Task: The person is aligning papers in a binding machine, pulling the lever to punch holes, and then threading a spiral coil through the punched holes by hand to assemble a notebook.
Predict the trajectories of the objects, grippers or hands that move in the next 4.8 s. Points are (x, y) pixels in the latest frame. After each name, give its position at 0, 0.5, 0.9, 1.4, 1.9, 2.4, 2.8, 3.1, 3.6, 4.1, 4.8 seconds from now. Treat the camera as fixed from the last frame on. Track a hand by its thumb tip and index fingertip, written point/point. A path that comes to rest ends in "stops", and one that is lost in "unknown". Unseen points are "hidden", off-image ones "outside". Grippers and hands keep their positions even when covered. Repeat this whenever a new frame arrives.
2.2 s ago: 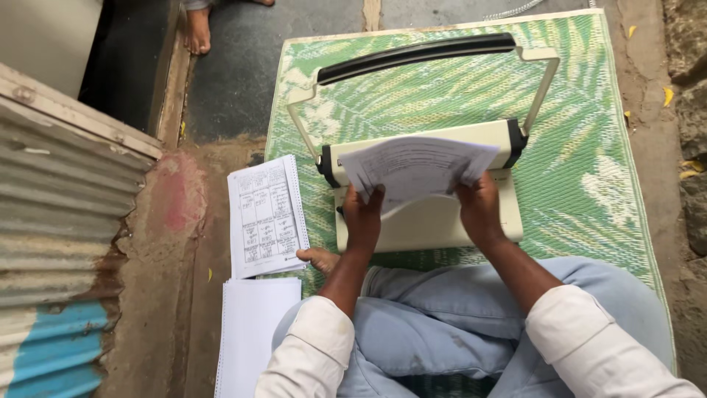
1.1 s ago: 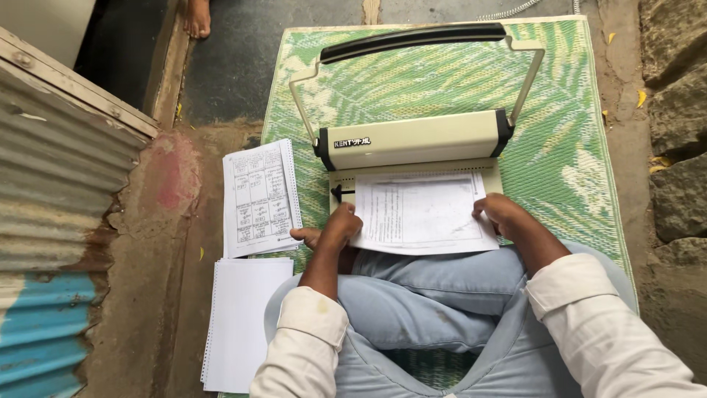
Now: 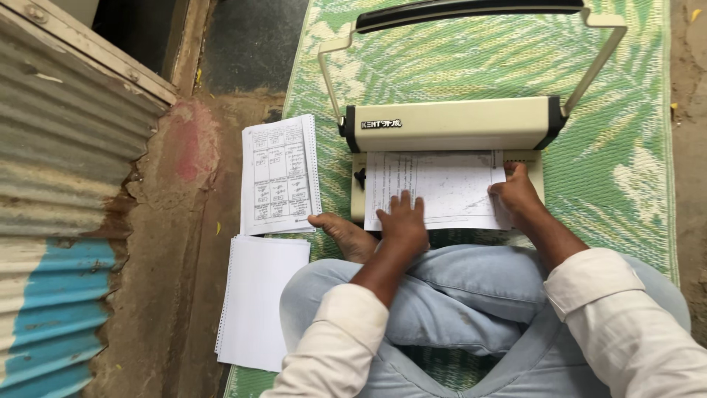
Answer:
thin batch of handwritten sheets: (436, 190) (432, 190) (428, 194) (399, 182) (399, 182) (408, 185) (428, 194) (433, 191) (415, 157) (443, 130) (424, 141)
binding machine lever with black grip: (468, 9) (468, 9) (465, 113) (462, 199) (459, 210) outside stops
left hand: (422, 231)/(416, 193) (412, 223)/(418, 187) (406, 224)/(415, 190) (413, 240)/(405, 211) (410, 257)/(407, 230) (415, 217)/(418, 208) (432, 224)/(432, 226) (426, 210)/(429, 211) (376, 190)/(374, 210) (357, 186)/(353, 215) (329, 218)/(346, 209)

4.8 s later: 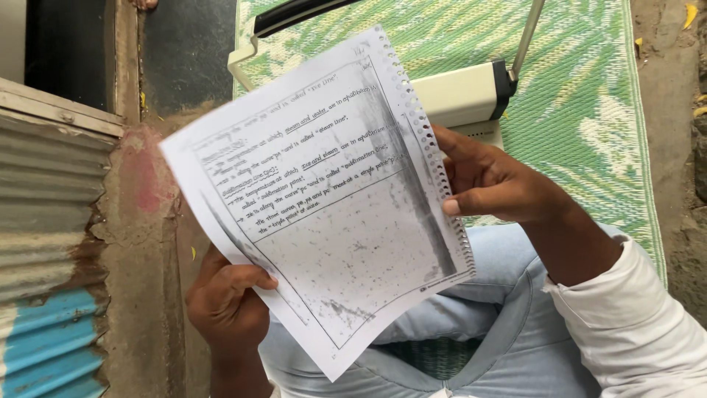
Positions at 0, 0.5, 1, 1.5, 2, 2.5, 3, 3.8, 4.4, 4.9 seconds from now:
thin batch of handwritten sheets: (326, 199) (299, 208) (43, 210) (165, 168) (205, 171) (192, 179) hidden hidden hidden hidden
punched paper stack with printed tables: (231, 196) (231, 196) (231, 196) (231, 196) (231, 196) (217, 179) (211, 184) (385, 148) (379, 141) (356, 171)
left hand: (255, 286)/(265, 279) (265, 210)/(264, 184) (17, 221)/(28, 197) (145, 183)/(141, 169) (183, 179)/(183, 164) (182, 181)/(161, 176) (181, 181)/(165, 178) (321, 165)/(303, 147) (331, 166)/(322, 154) (262, 173)/(228, 135)
right hand: (449, 209)/(411, 125) (396, 186)/(383, 141) (370, 179)/(373, 158) (357, 170)/(361, 154) (326, 168)/(330, 151) (214, 189)/(235, 163) (209, 184)/(212, 173) (421, 145)/(424, 124) (411, 147)/(437, 110) (418, 156)/(418, 144)

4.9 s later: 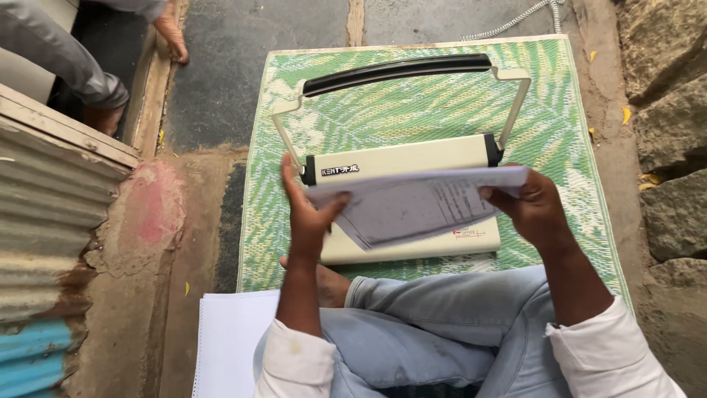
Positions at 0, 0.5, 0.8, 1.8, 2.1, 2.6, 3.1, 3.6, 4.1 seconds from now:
punched paper stack with printed tables: (414, 205) (413, 183) (411, 188) (413, 184) (417, 177) (431, 157) (526, 186) (601, 161) (571, 179)
left hand: (346, 195)/(317, 158) (358, 203)/(349, 190) (351, 202)/(343, 189) (350, 196)/(344, 182) (349, 196)/(345, 177) (350, 193)/(343, 188) (455, 240)/(473, 225) (430, 253)/(428, 220) (427, 246)/(420, 215)
right hand: (482, 192)/(482, 182) (468, 193)/(466, 180) (472, 192)/(471, 179) (473, 188)/(475, 171) (492, 180)/(500, 156) (512, 171)/(548, 143) (567, 172)/(561, 151) (642, 157)/(641, 144) (610, 173)/(617, 164)

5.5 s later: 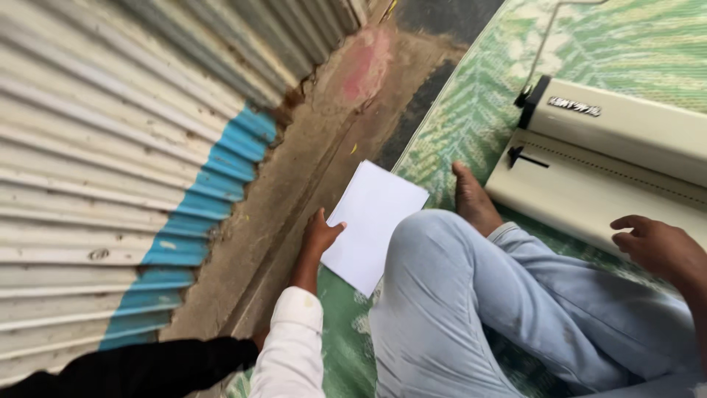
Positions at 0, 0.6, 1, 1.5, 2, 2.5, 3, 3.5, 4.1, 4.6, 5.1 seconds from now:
punched paper stack with blank top sheet: (369, 224) (352, 199) (336, 188) outside outside outside (696, 76) outside (667, 68) (649, 68) outside
left hand: (347, 220)/(321, 201) (337, 210)/(319, 195) (322, 196)/(321, 180) (395, 102)/(405, 65) (586, 146)/(593, 139) (592, 105)/(586, 90) (582, 112)/(569, 62) (589, 81)/(581, 67) (572, 91)/(561, 73) (571, 94)/(573, 82) (574, 95)/(584, 91)
right hand: (614, 238)/(614, 226) (603, 215)/(604, 202) (601, 213)/(605, 199) (590, 176)/(599, 114) outside outside (701, 133)/outside outside (692, 130)/outside (683, 137)/(682, 132) outside

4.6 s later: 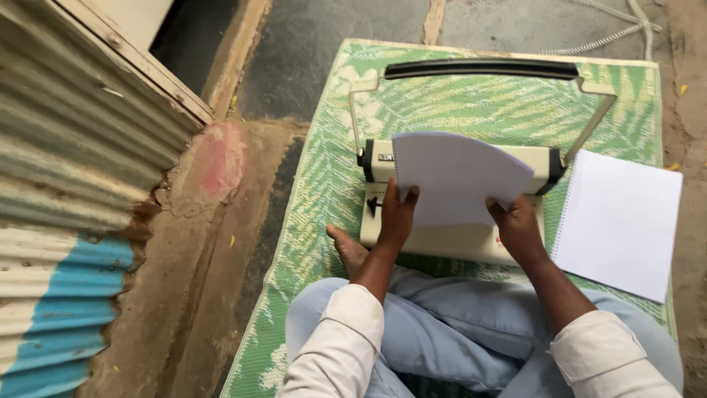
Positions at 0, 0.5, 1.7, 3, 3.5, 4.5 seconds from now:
punched paper stack with blank top sheet: (455, 179) (505, 175) (480, 207) (485, 208) (488, 211) (455, 181)
left hand: (418, 184)/(415, 173) (420, 194)/(425, 187) (424, 216)/(444, 205) (441, 224)/(462, 206) (441, 227)/(464, 211) (421, 184)/(414, 172)
right hand: (492, 197)/(490, 192) (548, 195)/(553, 181) (515, 210)/(508, 188) (504, 208)/(496, 190) (500, 211)/(492, 193) (485, 192)/(486, 181)

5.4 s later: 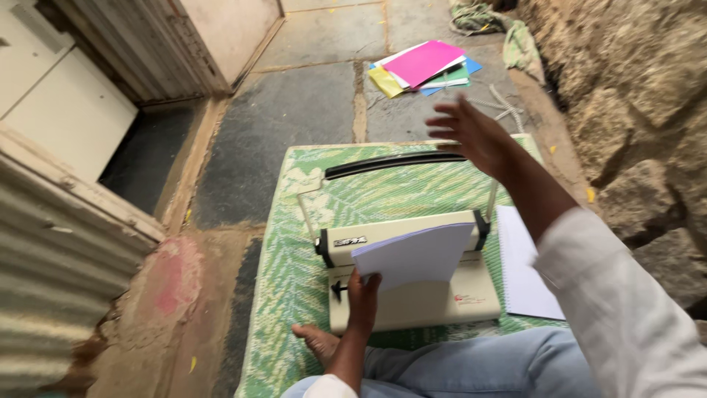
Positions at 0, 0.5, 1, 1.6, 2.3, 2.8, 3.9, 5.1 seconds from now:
punched paper stack with blank top sheet: (411, 256) (408, 256) (404, 269) (399, 258) (407, 272) (407, 273) (368, 313) (444, 209)
pink cover sheet: (424, 62) (424, 62) (424, 62) (424, 62) (424, 62) (424, 62) (417, 242) (447, 288)
left hand: (378, 273)/(378, 266) (376, 274)/(376, 267) (375, 283)/(372, 273) (374, 280)/(372, 276) (377, 291)/(375, 274) (376, 292)/(375, 281) (367, 280)/(365, 267) (409, 283)/(411, 270)
right hand: (464, 100)/(436, 112) (440, 261)/(439, 246) (441, 266)/(437, 263) (437, 267)/(434, 262) (440, 277)/(435, 266) (439, 276)/(443, 265) (483, 269)/(482, 266) (416, 269)/(424, 236)

